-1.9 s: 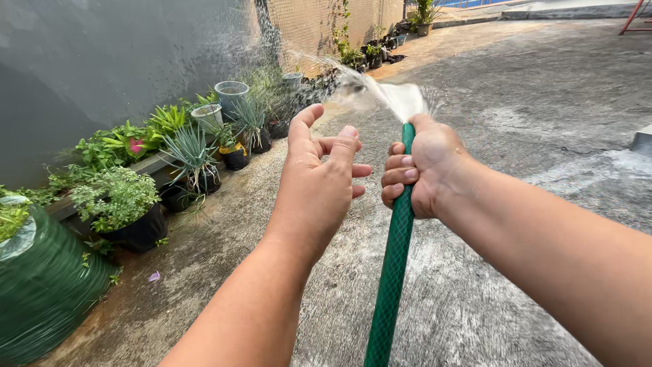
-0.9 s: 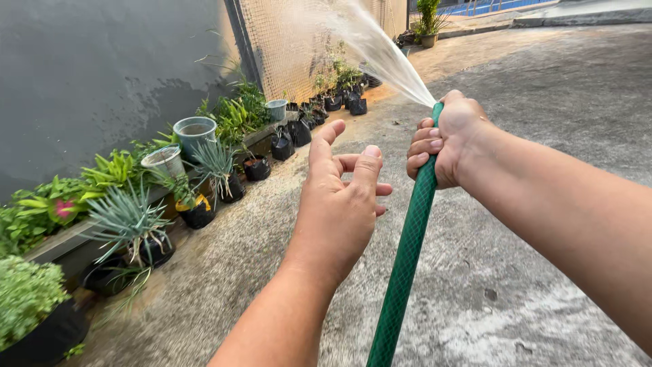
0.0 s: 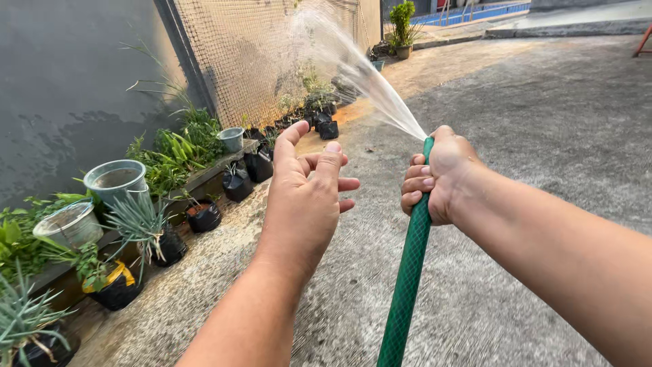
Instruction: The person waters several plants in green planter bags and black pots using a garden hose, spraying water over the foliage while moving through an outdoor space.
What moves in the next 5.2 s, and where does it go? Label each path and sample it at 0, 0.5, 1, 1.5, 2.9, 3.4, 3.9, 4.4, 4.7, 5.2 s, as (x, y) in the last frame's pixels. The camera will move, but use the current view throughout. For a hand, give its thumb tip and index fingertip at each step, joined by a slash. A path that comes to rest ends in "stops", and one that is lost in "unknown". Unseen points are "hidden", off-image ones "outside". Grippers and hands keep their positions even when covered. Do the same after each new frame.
green garden hose: (413, 255) (427, 190) (422, 156) (424, 144) (466, 126) (496, 123) (529, 114) (541, 107) (541, 108) (534, 103)
left hand: (336, 144)/(309, 124) (376, 93)/(349, 82) (383, 79)/(362, 73) (375, 64)/(360, 60) (422, 39)/(399, 37) (438, 41)/(413, 39) (473, 26)/(445, 25) (492, 21)/(461, 21) (493, 18)/(463, 19) (495, 11)/(463, 13)
right hand: (436, 132)/(424, 155) (446, 98)/(436, 117) (439, 84)/(430, 96) (441, 82)/(431, 92) (468, 82)/(466, 88) (510, 65)/(502, 74) (537, 64)/(530, 72) (542, 57)/(539, 65) (545, 60)/(541, 66) (545, 52)/(541, 58)

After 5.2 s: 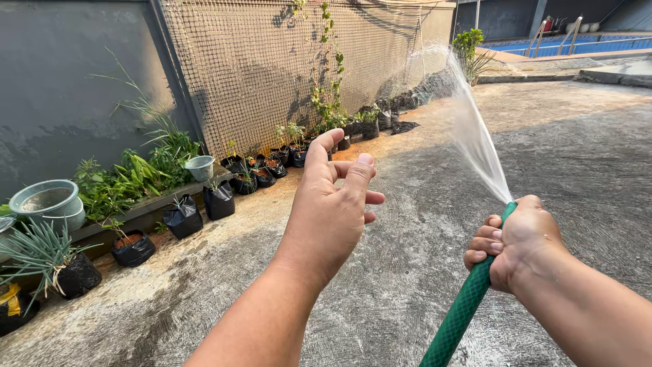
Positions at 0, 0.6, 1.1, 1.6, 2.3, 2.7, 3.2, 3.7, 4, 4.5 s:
green garden hose: (475, 285) (485, 256) (483, 262) (447, 271) (439, 285) (489, 299) (520, 338) (507, 361) (507, 353) (538, 356)
left hand: (367, 158)/(344, 137) (368, 132)/(342, 107) (368, 132)/(342, 111) (346, 148)/(320, 127) (311, 161)/(285, 136) (326, 175)/(300, 145) (338, 208)/(310, 173) (324, 251)/(296, 194) (310, 236)/(280, 179) (361, 203)/(328, 151)
right hand: (518, 206)/(501, 220) (531, 182)/(507, 198) (513, 184)/(498, 201) (460, 188)/(448, 212) (469, 206)/(451, 223) (543, 216)/(520, 231) (583, 243)/(559, 257) (603, 259)/(570, 276) (597, 254)/(563, 273) (611, 251)/(583, 275)

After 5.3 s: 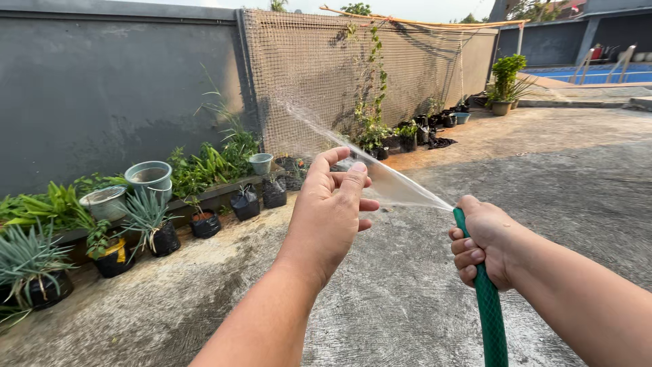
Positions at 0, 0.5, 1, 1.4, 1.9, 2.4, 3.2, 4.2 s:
green garden hose: (486, 287) (466, 297) (434, 294) (407, 293) (343, 269) (316, 276) (353, 297) (343, 329)
left hand: (360, 165)/(352, 152) (323, 185)/(315, 171) (331, 186)/(326, 173) (357, 208)/(347, 194) (335, 187)/(322, 173) (311, 187)/(281, 170) (341, 232)/(310, 222) (312, 204)/(265, 169)
right hand: (461, 206)/(462, 230) (464, 210)/(455, 233) (420, 211)/(416, 238) (393, 195)/(389, 228) (333, 118)/(321, 156) (303, 138)/(305, 140) (337, 167)/(344, 169) (296, 157)/(272, 182)

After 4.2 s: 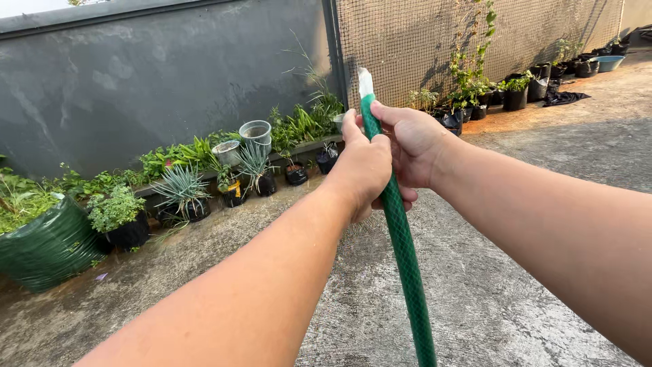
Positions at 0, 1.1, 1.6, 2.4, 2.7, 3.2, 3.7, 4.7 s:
green garden hose: (399, 232) (349, 239) (344, 265) (272, 303) (216, 324) (197, 332) (287, 286) (497, 255)
left hand: (383, 137)/(351, 112) (332, 116)/(324, 104) (332, 152)/(325, 145) (241, 192)/(237, 187) (174, 212)/(170, 205) (155, 213)/(152, 207) (284, 173)/(278, 165) (554, 137)/(544, 128)
right hand: (375, 102)/(356, 122) (360, 129)/(349, 158) (362, 150)/(352, 167) (279, 195)/(277, 207) (210, 200)/(210, 211) (208, 182)/(208, 191) (340, 148)/(334, 161) (610, 159)/(587, 174)

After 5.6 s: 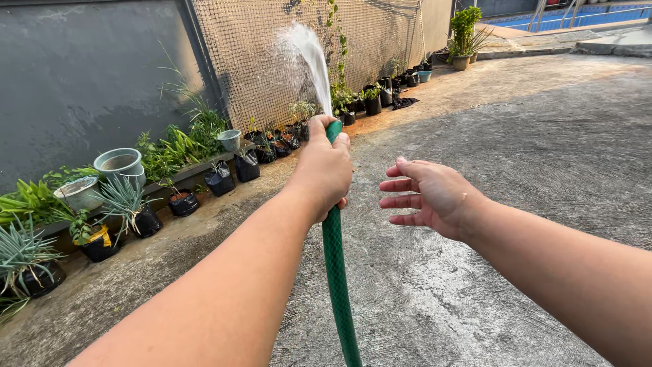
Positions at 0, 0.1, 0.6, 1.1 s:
green garden hose: (332, 245) (338, 243) (353, 244) (365, 229)
left hand: (345, 135)/(338, 126) (354, 131)/(348, 124) (377, 137)/(370, 129) (401, 114)/(396, 107)
right hand: (402, 160)/(392, 176) (403, 163)/(392, 180) (423, 168)/(410, 185) (433, 167)/(420, 185)

